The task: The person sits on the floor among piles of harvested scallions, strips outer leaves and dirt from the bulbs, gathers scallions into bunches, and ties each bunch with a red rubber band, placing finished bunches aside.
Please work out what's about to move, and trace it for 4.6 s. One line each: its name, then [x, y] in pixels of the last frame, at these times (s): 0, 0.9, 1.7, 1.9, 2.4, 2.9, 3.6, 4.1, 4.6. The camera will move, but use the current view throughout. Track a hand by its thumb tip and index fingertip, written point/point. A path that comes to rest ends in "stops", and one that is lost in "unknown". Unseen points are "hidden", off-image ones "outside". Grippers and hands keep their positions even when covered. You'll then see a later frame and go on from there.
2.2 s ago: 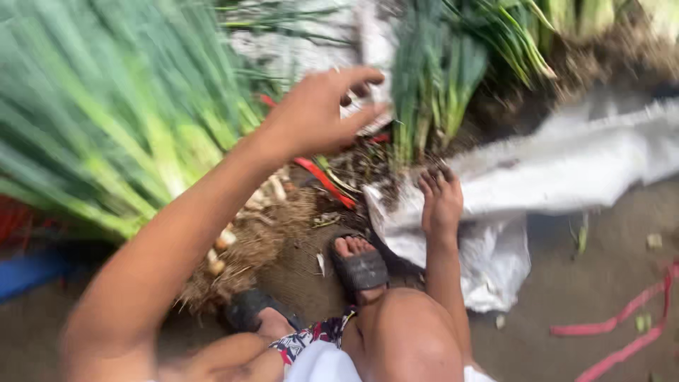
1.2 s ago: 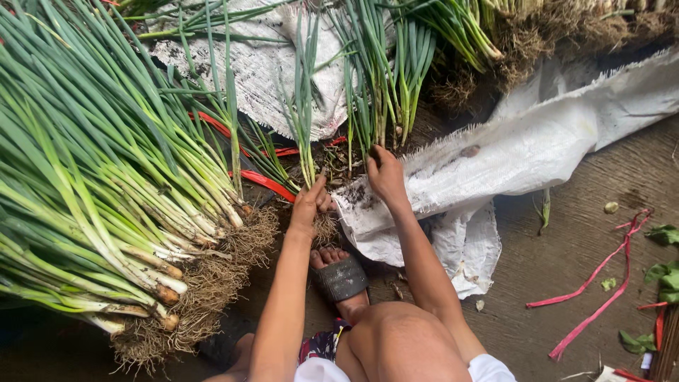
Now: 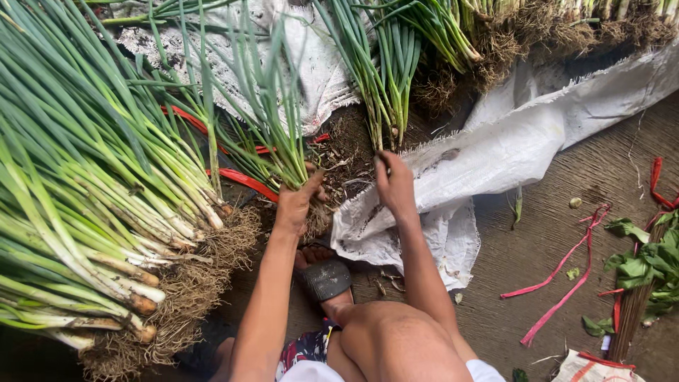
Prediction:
bunch of thin scallions: [278, 127] [297, 125] [290, 119] [289, 126] [290, 121] [293, 119] [285, 123] [279, 114] [282, 122]
left hand: [317, 174]/[317, 169] [327, 183]/[331, 175] [309, 180]/[321, 179] [306, 181]/[319, 178] [316, 179]/[320, 177] [320, 180]/[325, 174] [317, 155]/[328, 159] [319, 137]/[329, 150] [320, 148]/[326, 151]
right hand: [369, 163]/[372, 153] [331, 158]/[331, 160] [325, 118]/[322, 110] [322, 125]/[319, 119] [327, 139]/[328, 144] [341, 179]/[342, 185] [331, 230]/[337, 231] [358, 310]/[368, 302] [330, 202]/[334, 198]

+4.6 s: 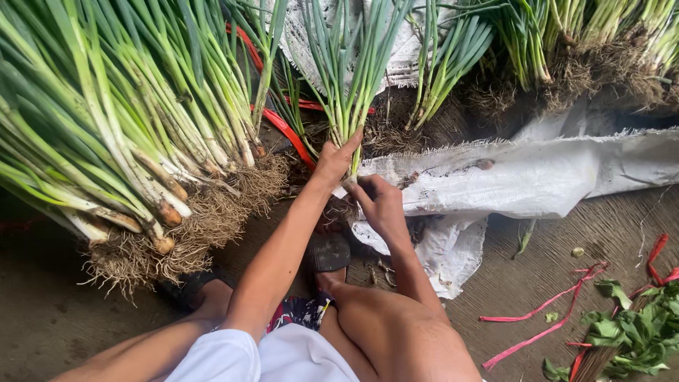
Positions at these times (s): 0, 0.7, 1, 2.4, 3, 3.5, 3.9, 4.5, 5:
bunch of thin scallions: [346, 90] [349, 100] [348, 102] [337, 104] [338, 101] [364, 112] [354, 116] [355, 110] [358, 111]
long white woven sack: [515, 178] [515, 178] [515, 178] [515, 178] [515, 178] [515, 178] [525, 187] [526, 182] [531, 181]
left hand: [362, 129]/[365, 134] [366, 152]/[370, 146] [363, 154]/[364, 146] [345, 169]/[362, 164] [355, 168]/[368, 166] [369, 183]/[378, 184] [359, 177]/[366, 173] [361, 171]/[361, 163] [369, 177]/[368, 165]
right hand: [356, 186]/[360, 184] [395, 185]/[402, 189] [372, 184]/[374, 180] [432, 130]/[424, 120] [395, 176]/[396, 169] [399, 180]/[397, 171] [384, 223]/[386, 209] [369, 195]/[372, 185] [383, 183]/[387, 172]

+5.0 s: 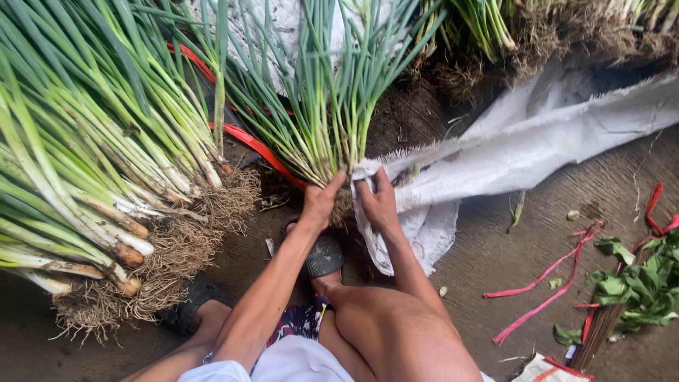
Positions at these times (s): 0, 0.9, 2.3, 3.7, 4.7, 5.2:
bunch of thin scallions: [324, 106] [326, 113] [329, 120] [319, 112] [294, 64] outside
long white woven sack: [504, 154] [499, 145] [508, 136] [499, 172] [340, 179] [340, 179]
left hand: [345, 171]/[343, 160] [345, 177]/[343, 165] [342, 184]/[347, 178] [328, 175]/[336, 172] [339, 171]/[307, 140] [326, 170]/[278, 90]
right hand: [361, 175]/[364, 164] [404, 146]/[414, 133] [481, 117]/[468, 107] [376, 251]/[367, 232] [310, 137]/[303, 140] [422, 70]/[421, 55]

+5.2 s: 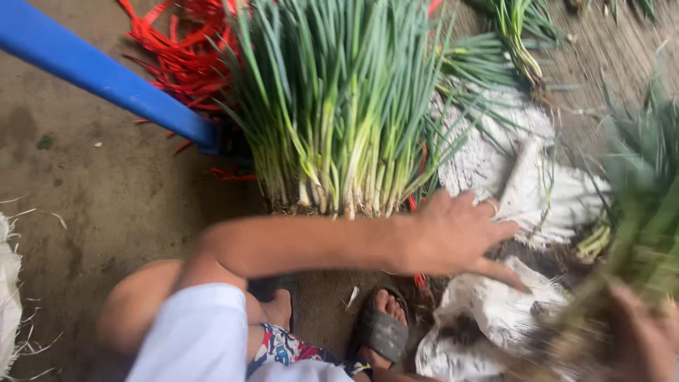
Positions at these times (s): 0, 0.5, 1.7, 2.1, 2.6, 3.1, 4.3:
bunch of thin scallions: [631, 233] [626, 199] hidden hidden hidden hidden hidden
left hand: [504, 293]/[493, 226] [346, 186]/[333, 170] [352, 164]/[365, 155] [395, 147]/[397, 145] [391, 149]/[416, 144] [345, 167]/[360, 154] [357, 196]/[374, 181]
right hand: [605, 287]/[606, 277] [646, 171]/[665, 160] [308, 206]/[350, 174] [365, 170]/[386, 137] [376, 178]/[401, 152] [355, 180]/[377, 154] outside

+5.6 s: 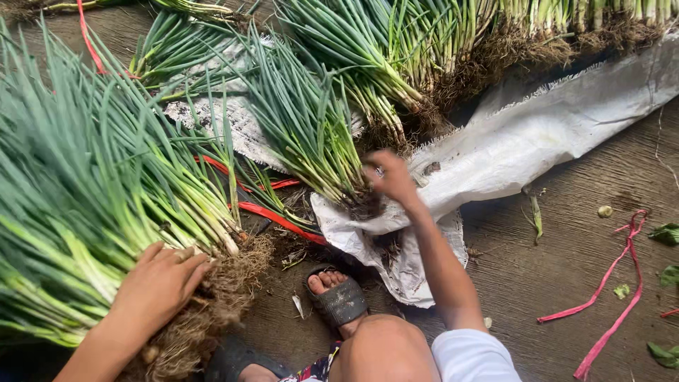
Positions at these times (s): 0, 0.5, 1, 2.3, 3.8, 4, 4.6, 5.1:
clump of slim scallions: [316, 138] [291, 120] stops
clump of thick scallions: [363, 55] [359, 41] [332, 106] [75, 182] [86, 172] [71, 174] [71, 170] [73, 166]
left hand: [208, 269]/[208, 253] [230, 255]/[227, 239] [230, 269]/[224, 244] [254, 282]/[255, 276] [167, 201]/[163, 182] [169, 200]/[165, 179] [166, 193]/[161, 184] [167, 190]/[161, 189]
right hand: [365, 169]/[367, 156] [397, 103]/[410, 85] [354, 163]/[352, 164] [149, 223]/[165, 213] [166, 241]/[171, 231] [191, 287]/[186, 278] [182, 233]/[180, 226] [193, 234]/[188, 225]

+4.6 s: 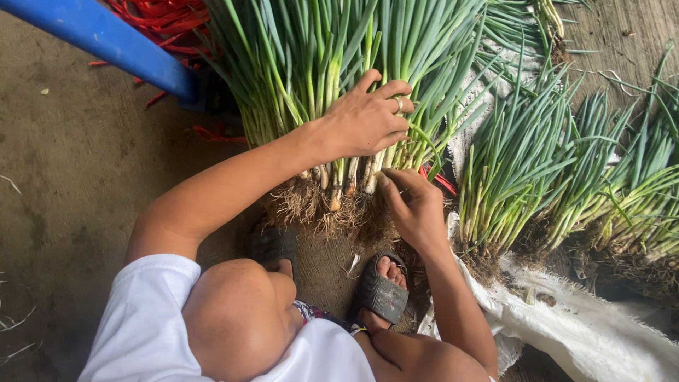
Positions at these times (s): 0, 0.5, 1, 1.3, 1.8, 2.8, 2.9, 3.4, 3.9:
clump of thick scallions: [393, 69] [395, 67] [396, 68] [396, 68] [399, 76] [406, 82] stops
left hand: [402, 141]/[401, 129] [402, 139]/[395, 131] [401, 140]/[399, 129] [394, 150]/[393, 141] [356, 183]/[383, 153] [354, 176]/[371, 151] [355, 174]/[375, 149] [360, 172]/[370, 149] [362, 167]/[377, 146]
right hand: [386, 182]/[385, 172] [386, 188]/[388, 177] [390, 184]/[391, 169] [385, 186]/[383, 174] [379, 191]/[377, 180] [382, 199]/[383, 175] [381, 201]/[378, 172] [372, 205]/[373, 177] [376, 225]/[378, 201]

